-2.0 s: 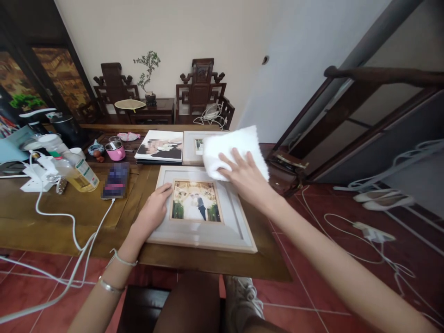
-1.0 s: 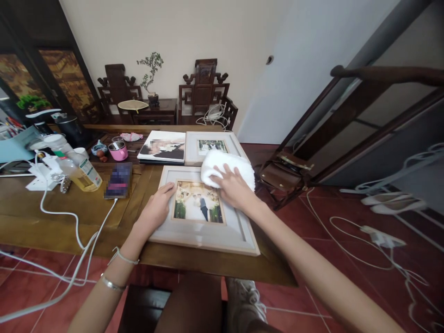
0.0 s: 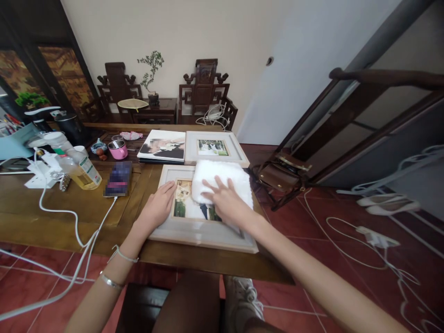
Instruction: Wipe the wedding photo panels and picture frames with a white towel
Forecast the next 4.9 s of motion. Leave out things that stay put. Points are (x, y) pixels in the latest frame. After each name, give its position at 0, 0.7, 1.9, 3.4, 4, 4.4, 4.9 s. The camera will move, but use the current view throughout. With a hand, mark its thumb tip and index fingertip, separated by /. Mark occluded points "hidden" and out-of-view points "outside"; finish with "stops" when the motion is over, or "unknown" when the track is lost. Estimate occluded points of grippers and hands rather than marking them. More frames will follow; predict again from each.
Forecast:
white towel: (221, 183) (225, 166) (199, 192) (256, 217) (252, 230) stops
picture frame with golden-toned wedding photo: (197, 201) (197, 201) (197, 201) (188, 210) (210, 136) (243, 137) (267, 135)
left hand: (173, 196)/(179, 186) (173, 196)/(178, 186) (173, 191)/(173, 177) (150, 208)/(149, 206) (167, 138)/(171, 137) (194, 154)/(199, 159) (200, 154)/(198, 156)
right hand: (221, 204)/(200, 193) (230, 187)/(204, 178) (198, 216)/(175, 209) (282, 246)/(270, 257) (306, 151)/(268, 157) (293, 163)/(292, 151) (321, 167)/(322, 153)

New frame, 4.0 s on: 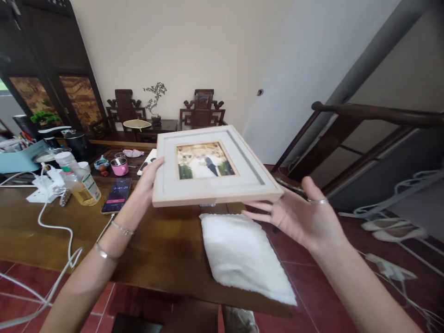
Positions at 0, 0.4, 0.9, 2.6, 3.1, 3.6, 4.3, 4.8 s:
white towel: (243, 255) (243, 255) (243, 255) (243, 255) (243, 255) (243, 255) (277, 231) (226, 210)
picture frame with golden-toned wedding photo: (205, 160) (236, 161) (257, 161) (224, 173) (212, 170) (207, 168) stops
picture frame with green garden wedding photo: (205, 170) (205, 170) (209, 167) (158, 233) (166, 229) (167, 224) (176, 221) (188, 222)
left hand: (166, 160)/(170, 159) (191, 174)/(196, 179) (198, 174)/(196, 175) (110, 272)/(115, 250) (120, 262)/(119, 252) (122, 256)/(119, 249) (135, 250)/(137, 243) (156, 254)/(154, 247)
right hand: (288, 179)/(257, 182) (282, 187)/(280, 176) (307, 193)/(306, 179) (257, 184)/(256, 175) (235, 183)/(238, 179) (230, 185)/(235, 177) (290, 251)/(279, 238) (240, 235)/(218, 222)

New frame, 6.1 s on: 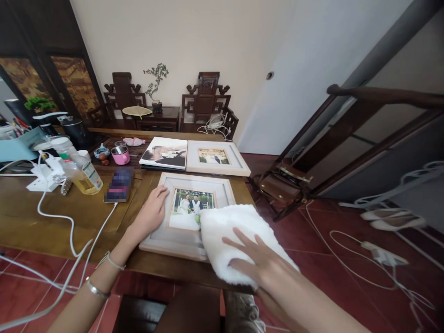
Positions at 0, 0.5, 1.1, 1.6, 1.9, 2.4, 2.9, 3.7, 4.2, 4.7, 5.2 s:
white towel: (241, 242) (226, 179) (233, 214) (230, 212) (231, 242) (225, 189) (229, 204) (197, 223) (236, 206) (227, 204) (219, 201)
left hand: (162, 202)/(171, 192) (168, 202)/(173, 189) (161, 206)/(176, 191) (162, 205)/(175, 191) (171, 201)/(177, 191) (171, 201)/(175, 190) (171, 202)/(176, 191) (167, 202)/(174, 191) (165, 204)/(175, 192) stops
right hand: (258, 277)/(223, 265) (227, 196)/(212, 186) (247, 240)/(214, 223) (238, 238)/(207, 228) (232, 269)/(204, 258) (226, 209)/(205, 200) (254, 232)/(214, 216) (201, 255)/(175, 247) (248, 231)/(217, 221) (231, 229)/(205, 218) (225, 224)/(197, 207)

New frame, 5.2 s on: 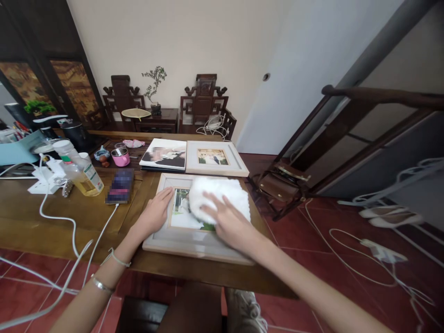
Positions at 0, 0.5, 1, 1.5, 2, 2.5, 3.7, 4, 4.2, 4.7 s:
white towel: (219, 201) (215, 219) (208, 193) (188, 175) (240, 201) (237, 194) (202, 224) (245, 226) (232, 195) (223, 206)
right hand: (225, 223)/(198, 207) (226, 247)/(193, 234) (213, 213)/(188, 203) (193, 189)/(175, 186) (248, 223)/(221, 211) (243, 214)/(218, 200) (207, 252)/(183, 244) (258, 256)/(223, 247) (250, 213)/(224, 197) (225, 229)/(203, 216)

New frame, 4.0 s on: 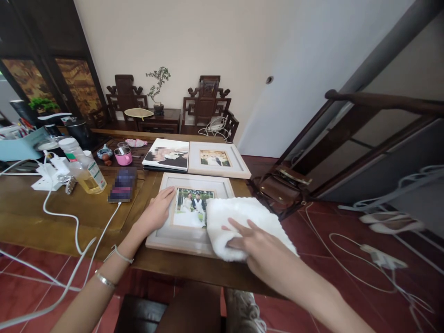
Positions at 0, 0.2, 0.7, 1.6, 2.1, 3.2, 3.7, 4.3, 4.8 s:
white towel: (247, 228) (234, 197) (224, 207) (220, 194) (212, 212) (213, 179) (192, 208) (231, 230) (214, 219)
left hand: (163, 207)/(177, 192) (163, 207)/(177, 192) (164, 205)/(177, 191) (165, 205)/(177, 190) (166, 205)/(177, 191) (171, 202)/(179, 190) (167, 189)/(173, 183) (172, 198)/(176, 189) (168, 202)/(178, 193)
right hand: (260, 257)/(225, 247) (252, 214)/(226, 199) (226, 230)/(205, 216) (218, 214)/(199, 204) (223, 237)/(192, 222) (211, 197)/(193, 186) (183, 231)/(168, 220) (224, 260)/(200, 248) (209, 238)/(187, 233)

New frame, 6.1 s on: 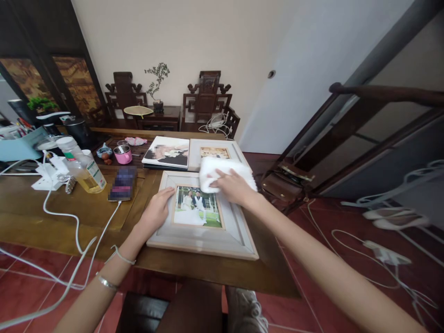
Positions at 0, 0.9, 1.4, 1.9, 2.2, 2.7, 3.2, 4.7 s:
white towel: (226, 175) (238, 191) (234, 205) (229, 199) (228, 235) (222, 182) (226, 220) (224, 210)
left hand: (164, 203)/(177, 191) (162, 201)/(176, 191) (163, 202)/(177, 191) (162, 202)/(176, 189) (163, 203)/(177, 190) (164, 202)/(177, 190) (174, 200)/(179, 188) (171, 199)/(178, 188)
right hand: (225, 189)/(207, 188) (240, 209)/(216, 202) (240, 226)/(210, 214) (236, 221)/(207, 214) (247, 266)/(205, 252) (224, 197)/(203, 194) (236, 244)/(202, 234) (230, 232)/(200, 223)

